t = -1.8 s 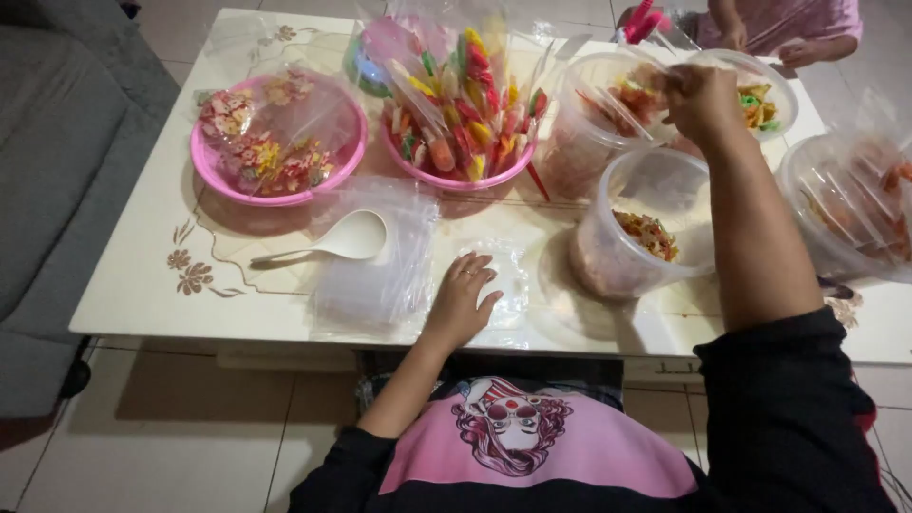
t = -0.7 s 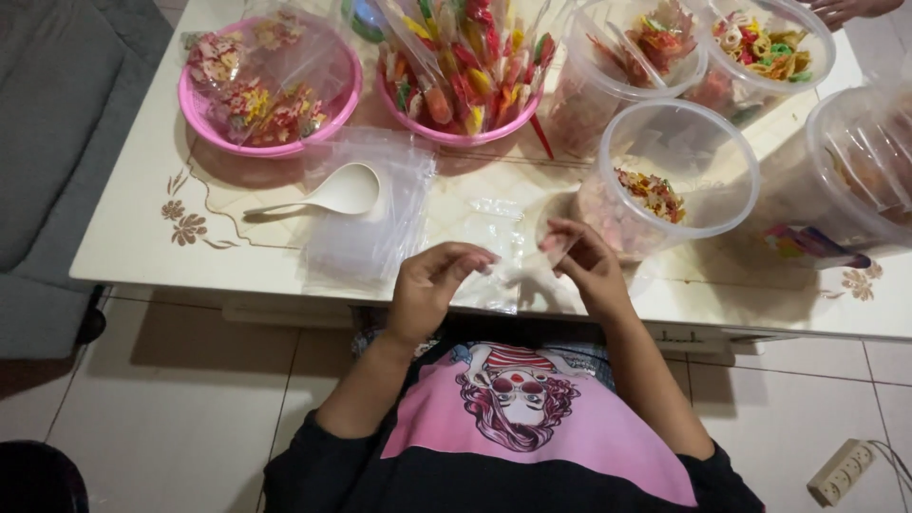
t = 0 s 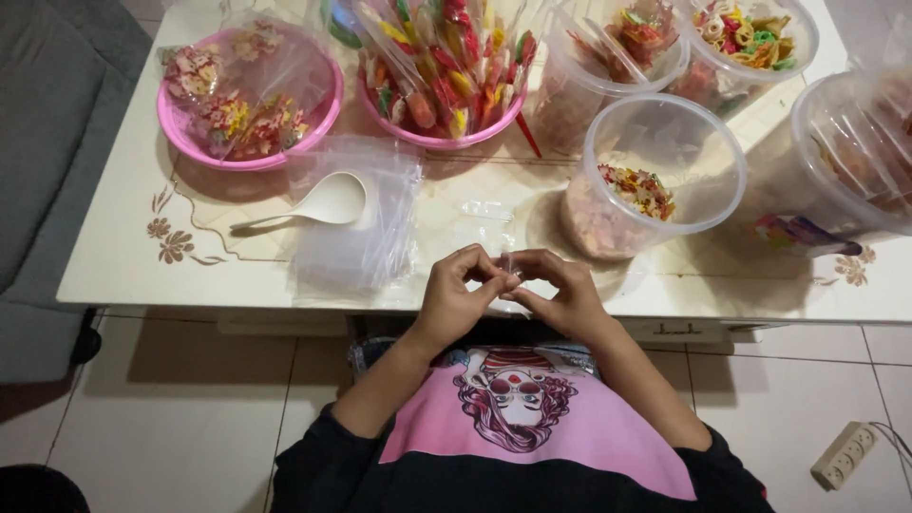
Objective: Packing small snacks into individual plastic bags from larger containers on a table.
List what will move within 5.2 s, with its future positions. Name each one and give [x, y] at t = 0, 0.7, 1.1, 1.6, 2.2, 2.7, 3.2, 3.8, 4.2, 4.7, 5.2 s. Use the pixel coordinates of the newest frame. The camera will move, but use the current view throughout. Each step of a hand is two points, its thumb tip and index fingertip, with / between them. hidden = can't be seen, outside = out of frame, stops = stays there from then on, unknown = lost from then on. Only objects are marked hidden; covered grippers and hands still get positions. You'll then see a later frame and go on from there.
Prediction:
small clear plastic bag: [507, 271] [531, 256] [525, 263] [491, 242] [494, 259] [508, 261] [518, 266] [501, 267] [496, 270] [503, 271] [507, 270]
clear plastic tub of flower-shaped crackers: [653, 177] [653, 177] [653, 177] [651, 174] [603, 202] [600, 204] [594, 211] [584, 212] stops
small clear plastic spoon: hidden hidden hidden hidden hidden [589, 216] [578, 217] [550, 234] [590, 199] [566, 233] [577, 213]
left hand: [511, 280]/[500, 281] [539, 295]/[535, 222] [542, 279]/[532, 231] [522, 264]/[477, 214] [528, 283]/[485, 218] [539, 298]/[507, 223] [544, 310]/[512, 224] [533, 306]/[498, 222] [529, 306]/[493, 225] [533, 318]/[503, 226] [535, 318]/[504, 227]
right hand: [501, 295]/[504, 259] [538, 250]/[559, 241] [528, 252]/[513, 271] [609, 221]/[614, 210] [604, 221]/[595, 223] [604, 210]/[594, 209] [611, 219]/[597, 211] [599, 230]/[574, 227] [626, 191]/[609, 194] [580, 232]/[574, 226] [622, 203]/[615, 196]

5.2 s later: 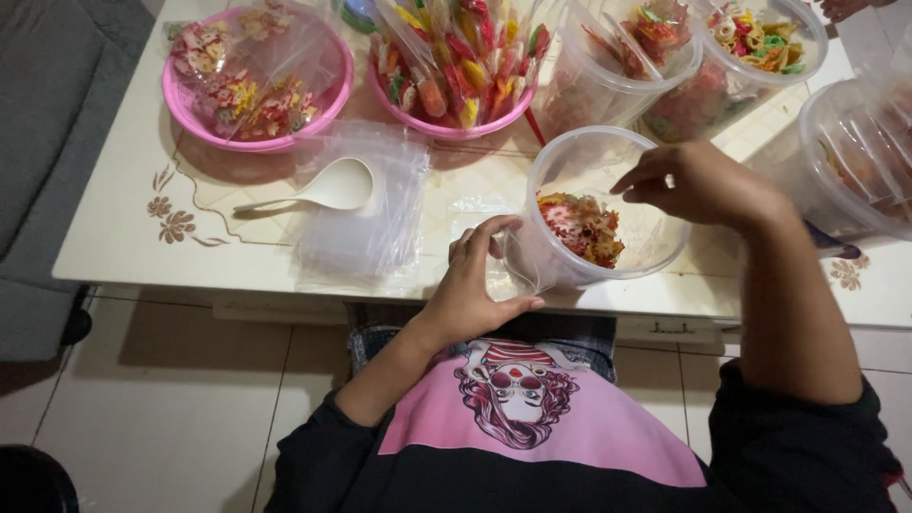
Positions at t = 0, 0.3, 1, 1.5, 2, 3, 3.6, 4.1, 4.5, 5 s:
small clear plastic bag: [514, 264] [513, 265] [508, 260] [495, 261] [495, 262] [504, 259] [493, 266] [491, 266] [489, 266] [498, 265]
small clear plastic spoon: [584, 209] [566, 230] [586, 208] [544, 223] [569, 218] [592, 208] [532, 221] [565, 229] [571, 220] [578, 214]
left hand: [541, 312]/[513, 221] [540, 312]/[510, 221] [535, 304]/[504, 220] [529, 303]/[495, 221] [527, 307]/[492, 218] [532, 303]/[501, 221] [529, 303]/[495, 222] [524, 306]/[489, 218] [522, 304]/[490, 222] [529, 303]/[498, 220]
right hand: [629, 202]/[622, 194] [570, 227]/[565, 228] [636, 207]/[618, 201] [592, 223]/[580, 221] [584, 210]/[586, 219] [643, 198]/[623, 199] [595, 223]/[573, 228] [580, 225]/[568, 228] [607, 212]/[588, 210] [624, 213]/[606, 204]

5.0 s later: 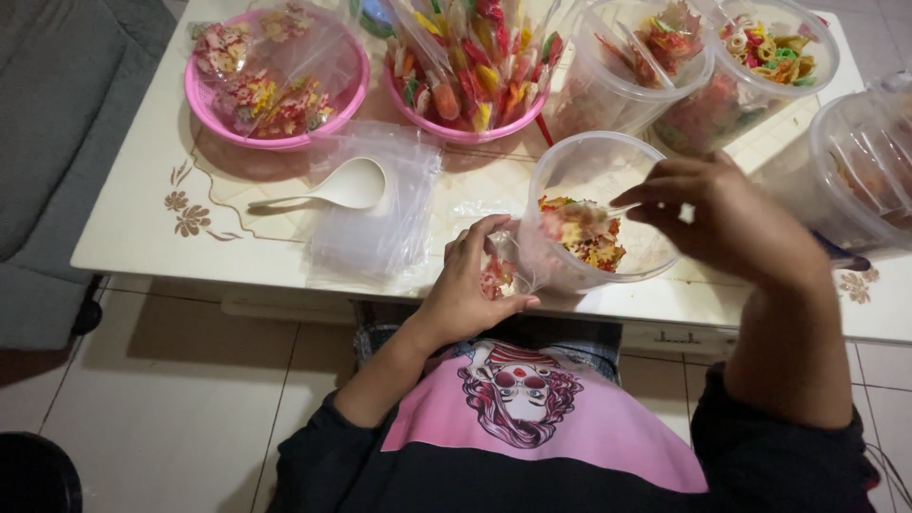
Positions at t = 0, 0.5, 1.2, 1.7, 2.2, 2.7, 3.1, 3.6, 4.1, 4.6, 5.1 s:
small clear plastic spoon: [587, 218] [583, 220] [579, 222] [557, 231] [565, 227] [572, 224] [590, 216] [586, 195] [562, 234] [589, 221] [580, 207]
right hand: [632, 218]/[614, 210] [609, 210]/[607, 220] [622, 212]/[608, 210] [612, 223]/[591, 224] [609, 204]/[607, 210] [602, 228]/[592, 220] [643, 208]/[624, 204] [623, 190]/[607, 192] [580, 236]/[570, 236] [637, 212]/[618, 209] [625, 206]/[601, 197]

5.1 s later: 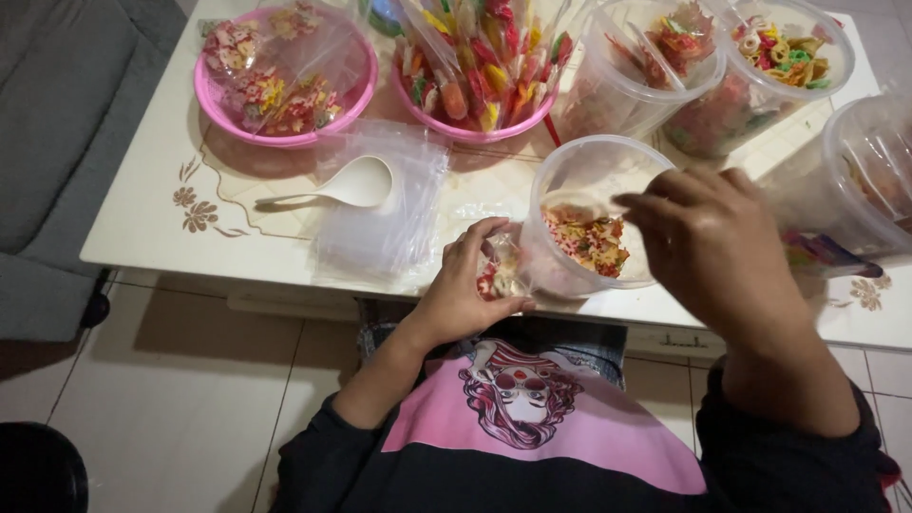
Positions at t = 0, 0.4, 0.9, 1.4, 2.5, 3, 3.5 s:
small clear plastic bag: [502, 268] [504, 271] [505, 271] [505, 268] [447, 255] [488, 277] [507, 284]
small clear plastic spoon: [587, 209] [572, 231] [577, 229] [588, 223] [593, 188] [574, 240] [591, 223]
left hand: [531, 308]/[505, 225] [532, 317]/[511, 225] [538, 313]/[515, 228] [535, 311]/[510, 227] [472, 246]/[440, 196] [518, 313]/[501, 223] [533, 323]/[528, 243]
right hand: [633, 209]/[609, 200] [596, 222]/[583, 230] [613, 222]/[597, 216] [637, 220]/[615, 215] [636, 200]/[628, 207] [595, 232]/[589, 236] [628, 215]/[612, 212]

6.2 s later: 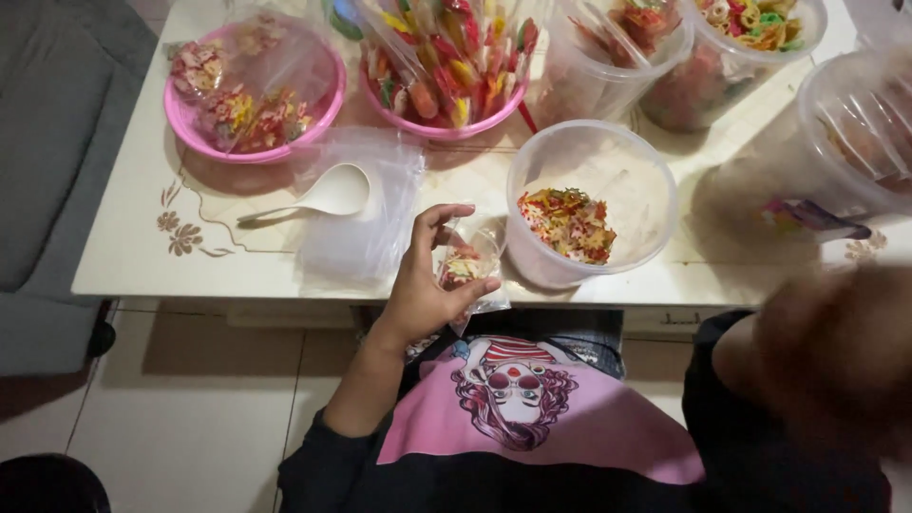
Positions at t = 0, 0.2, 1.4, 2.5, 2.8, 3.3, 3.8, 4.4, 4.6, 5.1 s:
small clear plastic bag: [467, 261] [468, 264] [482, 269] [482, 274] [481, 276] [448, 240] [467, 203] [498, 223] [493, 222] [503, 236]
clear plastic tub of flower-shaped crackers: [590, 202] [590, 202] [590, 202] [590, 202] [590, 202] [571, 218] [594, 175] [599, 160] stops
small clear plastic spoon: hidden hidden [568, 236] [574, 215] [537, 232] [559, 212] hidden hidden hidden hidden
left hand: [498, 285]/[461, 209] [497, 287]/[462, 216] [515, 304]/[484, 222] [517, 306]/[487, 227] [515, 305]/[484, 228] [493, 257]/[430, 182] [517, 200]/[422, 143] [487, 236]/[483, 201] [507, 256]/[503, 224] [508, 261]/[506, 225]
right hand: [858, 210]/[872, 212] [601, 189]/[600, 173] [590, 229]/[578, 237] [644, 205]/[615, 203] [602, 218]/[567, 222] [590, 218]/[579, 191] [556, 241]/[559, 186] [498, 256]/[501, 243] [498, 260]/[500, 232] [505, 260]/[509, 245]

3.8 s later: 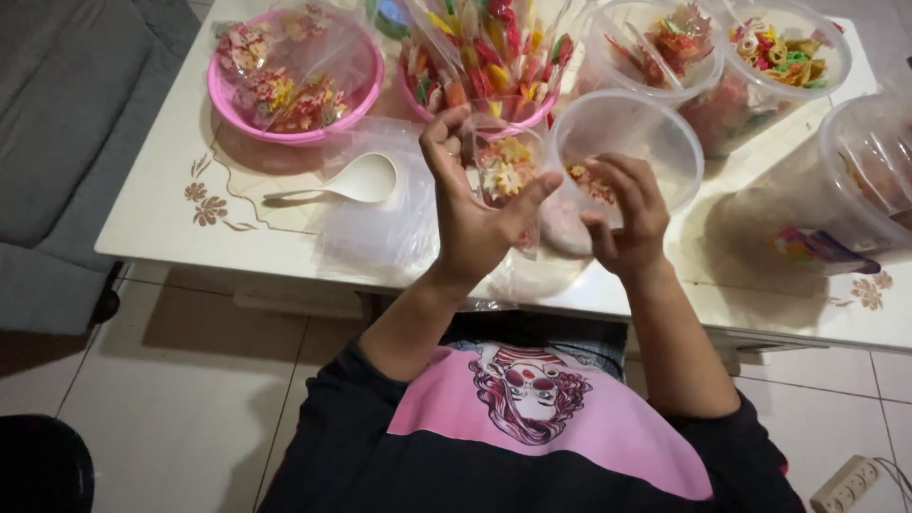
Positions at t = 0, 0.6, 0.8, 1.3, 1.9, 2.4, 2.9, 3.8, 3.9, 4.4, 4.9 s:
small clear plastic bag: [507, 178] [520, 216] [514, 216] [522, 230] [512, 237] [511, 239] [512, 245] [515, 254] [515, 251] [514, 253] [510, 259]
left hand: [555, 178]/[471, 117] [510, 225]/[508, 193] [526, 248]/[524, 218] [526, 254]/[526, 218] [525, 250]/[522, 214] [518, 247]/[514, 212] [522, 253]/[518, 215] [518, 242]/[514, 235] [518, 241]/[514, 234] [520, 246]/[509, 233] [518, 244]/[516, 237]
right hand: [583, 227]/[589, 176] [516, 249]/[520, 237] [515, 254]/[518, 227] [521, 256]/[525, 242] [514, 253]/[518, 244] [513, 254]/[519, 242] [513, 251]/[523, 244] [519, 247]/[531, 234] [525, 240]/[536, 231] [524, 242]/[534, 239] [527, 229]/[530, 242]

